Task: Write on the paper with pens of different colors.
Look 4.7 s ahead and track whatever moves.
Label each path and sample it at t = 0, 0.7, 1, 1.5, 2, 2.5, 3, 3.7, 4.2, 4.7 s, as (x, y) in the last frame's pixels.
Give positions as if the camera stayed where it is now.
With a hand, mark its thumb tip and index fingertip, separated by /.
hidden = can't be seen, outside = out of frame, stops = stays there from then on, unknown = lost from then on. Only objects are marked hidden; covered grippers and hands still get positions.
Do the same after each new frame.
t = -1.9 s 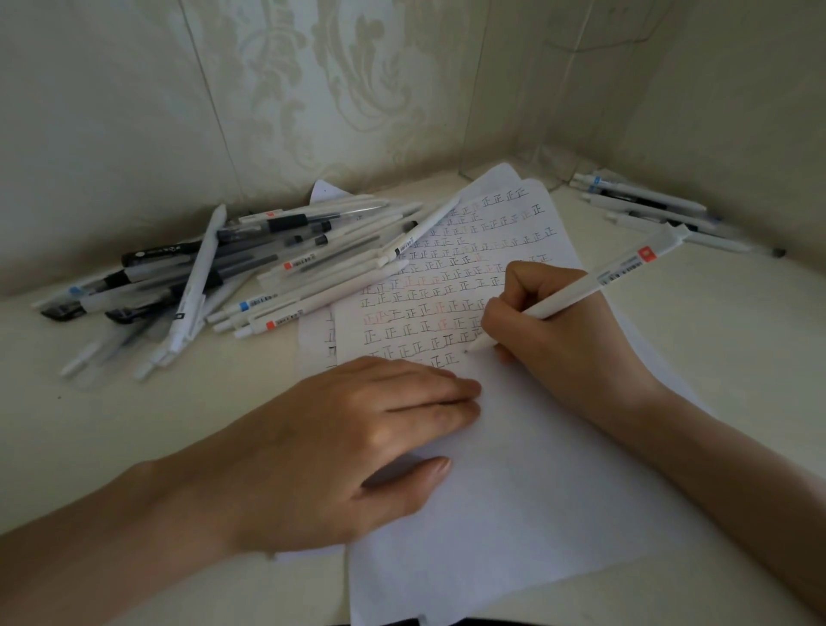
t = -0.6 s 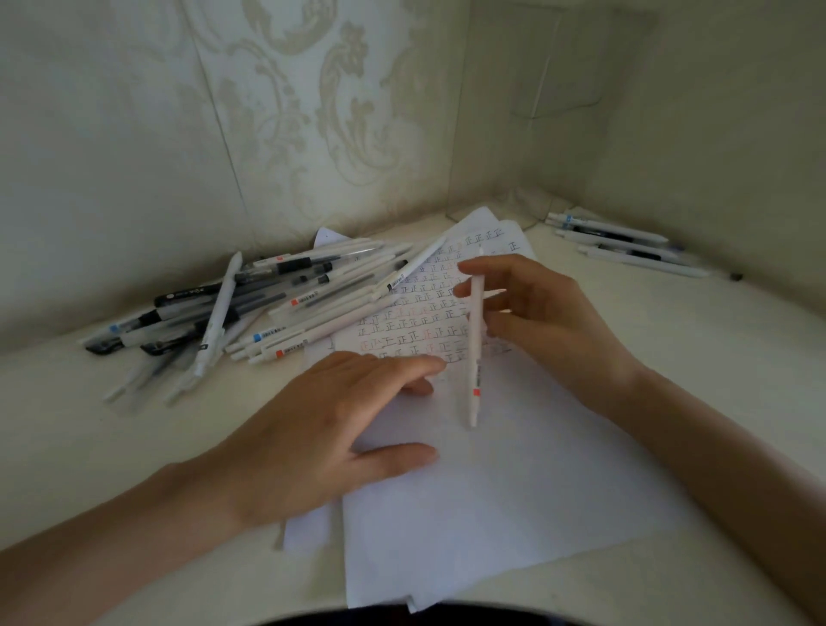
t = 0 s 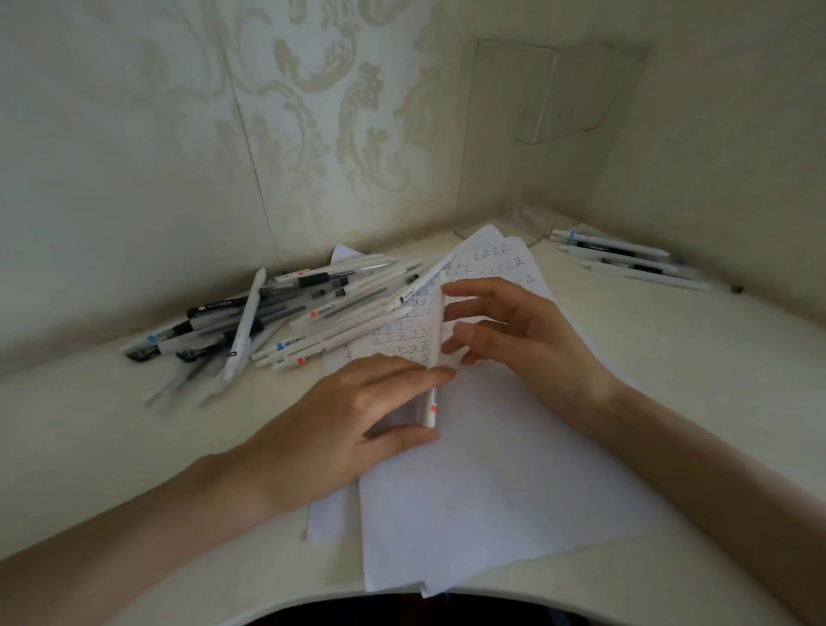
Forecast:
white pen with red label: (434, 355) (359, 283) stops
white pen with blue label: (645, 275) (645, 275) (631, 282) (606, 278) (566, 324) (548, 323) (533, 314) (531, 313) (538, 311) (459, 364)
left hand: (440, 428)/(453, 369) (432, 380)/(440, 342) (457, 439)/(478, 390) (447, 424)/(459, 402) (439, 421)/(457, 405) (450, 442)/(474, 421) (452, 440)/(480, 412) (451, 437)/(476, 413) (441, 427)/(465, 415) (470, 472)/(484, 366)
right hand: (454, 328)/(441, 290) (619, 285)/(626, 269) (613, 281)/(617, 268) (508, 273)/(558, 298) (497, 286)/(502, 272) (453, 326)/(479, 334) (478, 344)/(507, 351) (479, 341)/(511, 347) (480, 333)/(516, 345) (468, 331)/(445, 294)

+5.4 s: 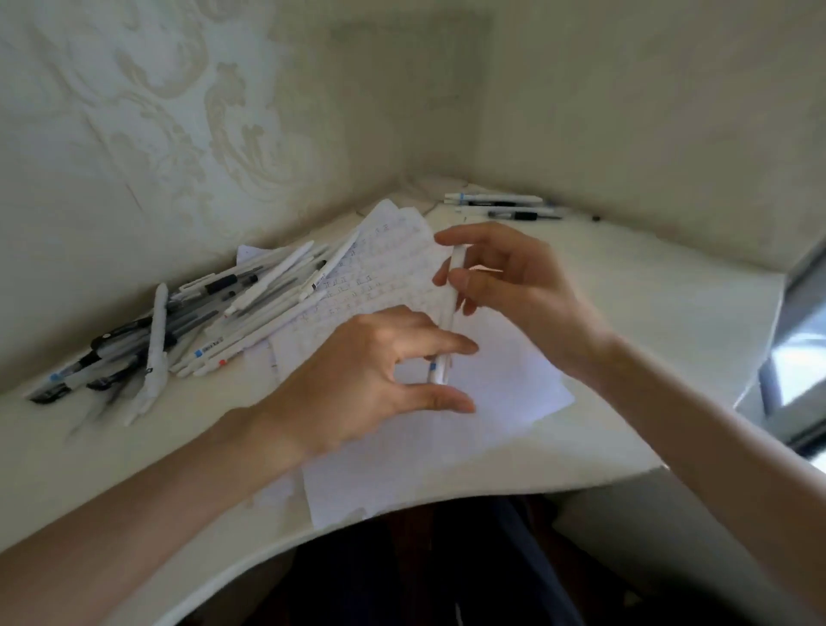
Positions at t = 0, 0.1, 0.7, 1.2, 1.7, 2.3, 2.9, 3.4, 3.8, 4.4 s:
white pen with blue label: (449, 310) (540, 330) outside hidden hidden hidden hidden hidden hidden hidden
clear pen with black grip and black end: (542, 216) (542, 216) (542, 216) (542, 216) (540, 217) (408, 264) (405, 266) (407, 264) (436, 268) (439, 274)
left hand: (478, 404)/(480, 347) (583, 436)/(581, 361) (737, 483)/(706, 409) (618, 341)/(606, 295) (471, 312)/(463, 278) (398, 280)/(386, 266) (376, 301)/(371, 298) (379, 304)/(356, 284) (385, 359)/(373, 310) (383, 357)/(374, 311)
right hand: (451, 278)/(435, 244) (547, 298)/(532, 263) outside (649, 278)/(633, 283) (541, 222)/(536, 209) (402, 260)/(395, 262) (397, 258)/(389, 277) (398, 244)/(380, 270) (378, 293)/(389, 303) (386, 313)/(409, 315)

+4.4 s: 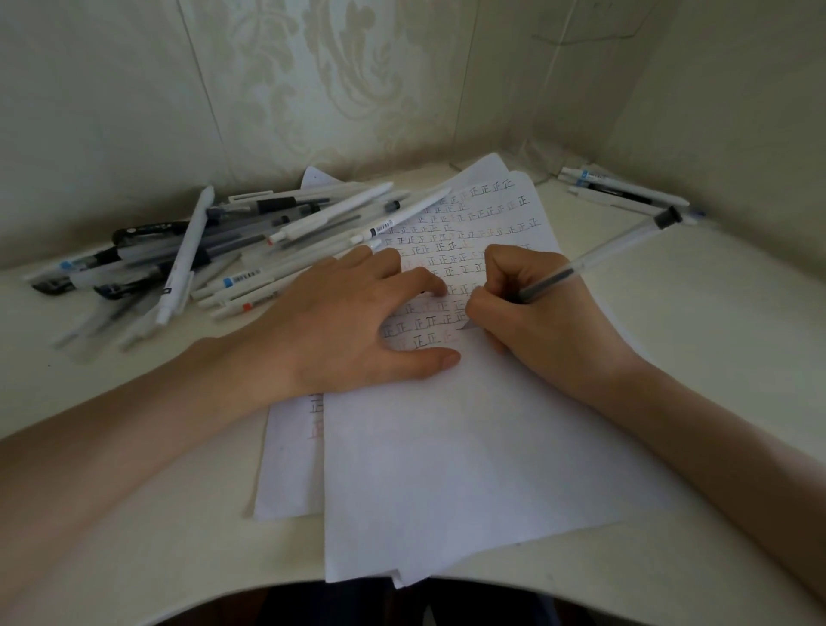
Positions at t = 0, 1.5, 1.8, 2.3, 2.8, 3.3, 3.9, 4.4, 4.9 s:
clear pen with black grip and black end: (570, 270) (577, 274) (553, 269) (529, 273) (471, 210) (291, 179) stops
white retractable pen: (626, 204) (626, 204) (626, 204) (626, 204) (626, 204) (626, 204) (634, 211) (608, 215) (584, 217)
left hand: (458, 359)/(453, 290) (399, 277)/(401, 281) (419, 289)/(420, 274) (447, 312)/(446, 286) (428, 240)/(422, 229) (378, 226)/(383, 201) (500, 353)/(508, 316) (504, 349)/(511, 319) (504, 352)/(496, 310)
right hand: (469, 299)/(502, 311) (484, 238)/(481, 265) (503, 246)/(520, 267) (482, 257)/(512, 283) (468, 257)/(468, 227) (625, 209)/(612, 196) (625, 223)/(637, 201) (551, 213)/(599, 233) (559, 196)/(574, 181)

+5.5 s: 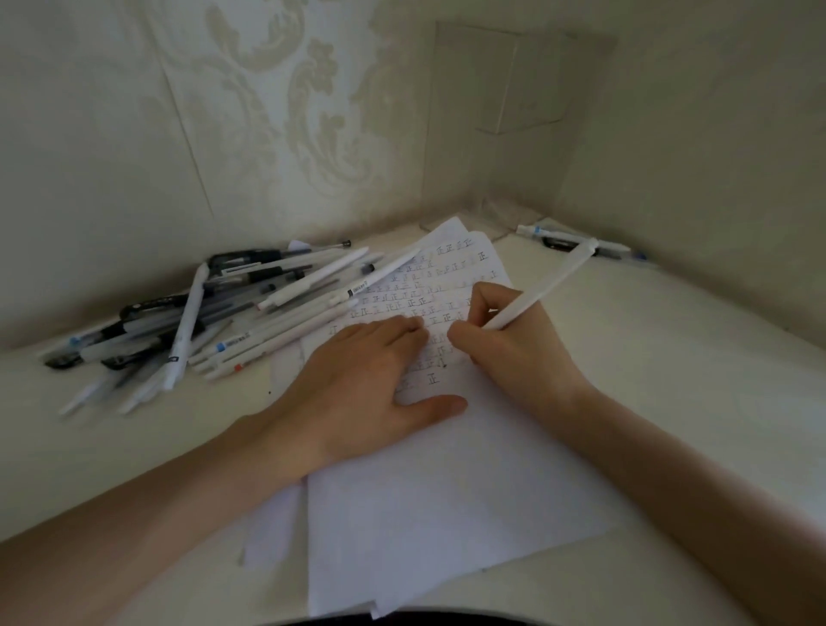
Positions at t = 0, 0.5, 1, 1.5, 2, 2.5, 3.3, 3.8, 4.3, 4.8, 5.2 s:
white retractable pen: (527, 299) (507, 308) (504, 307) (515, 303) (450, 352) (467, 353) outside hidden hidden hidden hidden
white pen with blue label: (573, 239) (573, 239) (573, 239) (573, 239) (573, 239) (573, 239) (573, 239) (573, 239) (573, 239) (560, 237) (552, 307)
left hand: (467, 400)/(443, 312) (453, 402)/(441, 317) (450, 401)/(439, 317) (453, 405)/(439, 317) (454, 426)/(478, 354) (461, 425)/(483, 369) outside (645, 388)/(681, 382) (454, 325)/(493, 321) (463, 330)/(492, 314) (444, 380)/(440, 366)
right hand: (448, 332)/(479, 336) (449, 330)/(485, 335) (450, 330)/(485, 337) (449, 316)/(482, 334) (459, 329)/(431, 280) (454, 299)/(448, 284) outside outside (576, 254)/(575, 229) (569, 259)/(557, 250) (481, 305)/(540, 320)

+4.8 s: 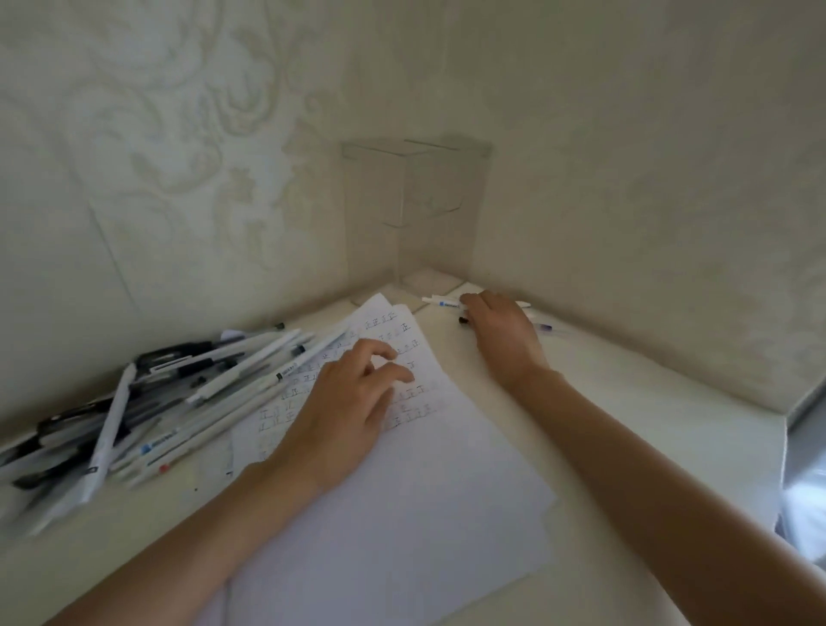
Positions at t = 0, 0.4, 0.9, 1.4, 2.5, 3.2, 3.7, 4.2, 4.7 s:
white pen with blue label: (471, 305) (458, 373) (476, 359) (438, 381) (430, 385) (383, 420) (346, 468) (282, 356) (234, 362)
left hand: (387, 400)/(410, 383) (365, 455)/(367, 438) (366, 515)/(381, 454) (367, 520)/(381, 460) (365, 516)/(373, 467) (367, 524)/(369, 417) (372, 571)/(365, 467) (309, 425)/(298, 389) (381, 456)/(396, 405)
right hand: (481, 323)/(471, 315) (398, 378)/(453, 385) (455, 330)/(429, 337) (375, 413)/(402, 419) (369, 423)/(397, 425) (398, 393)/(372, 356) (360, 415)/(341, 390) (372, 391)/(356, 346) (506, 329)/(489, 308)

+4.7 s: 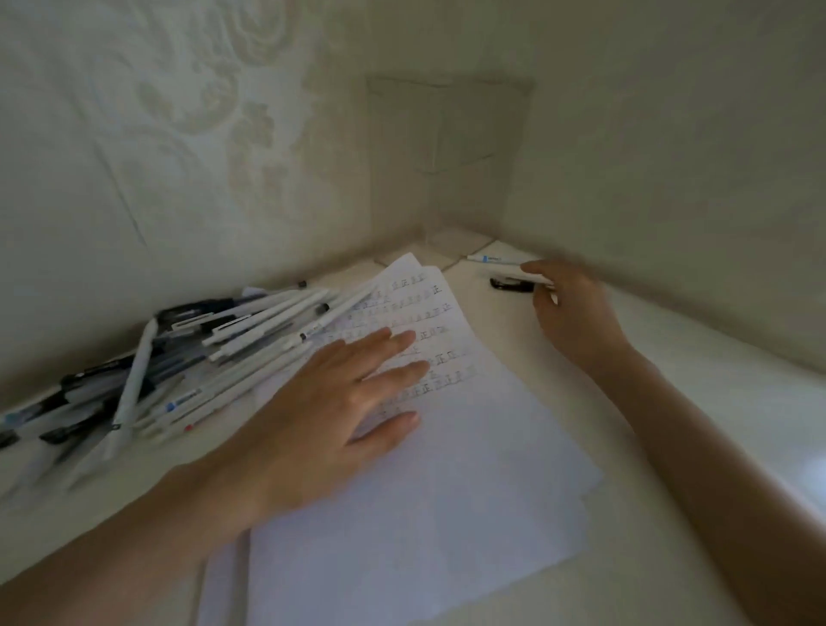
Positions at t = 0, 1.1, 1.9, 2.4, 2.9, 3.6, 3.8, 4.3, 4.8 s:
clear pen with black grip: (536, 287) (380, 323) (422, 354) (496, 329) (487, 342) (489, 338) (485, 341) (496, 330) (492, 337)
left hand: (419, 416)/(431, 365) (361, 360)/(346, 387) (393, 393)/(384, 394) (421, 441)/(394, 370) (414, 440)/(393, 375) (415, 438)/(393, 374) (415, 437)/(395, 374) (348, 393)/(360, 369) (374, 393)/(365, 388)
right hand: (544, 288)/(525, 266) (441, 298)/(443, 305) (398, 361)/(412, 370) (411, 354)/(437, 359) (411, 376)/(442, 378) (413, 378)/(440, 382) (411, 383)/(441, 386) (403, 344)/(441, 366) (425, 324)/(459, 354)

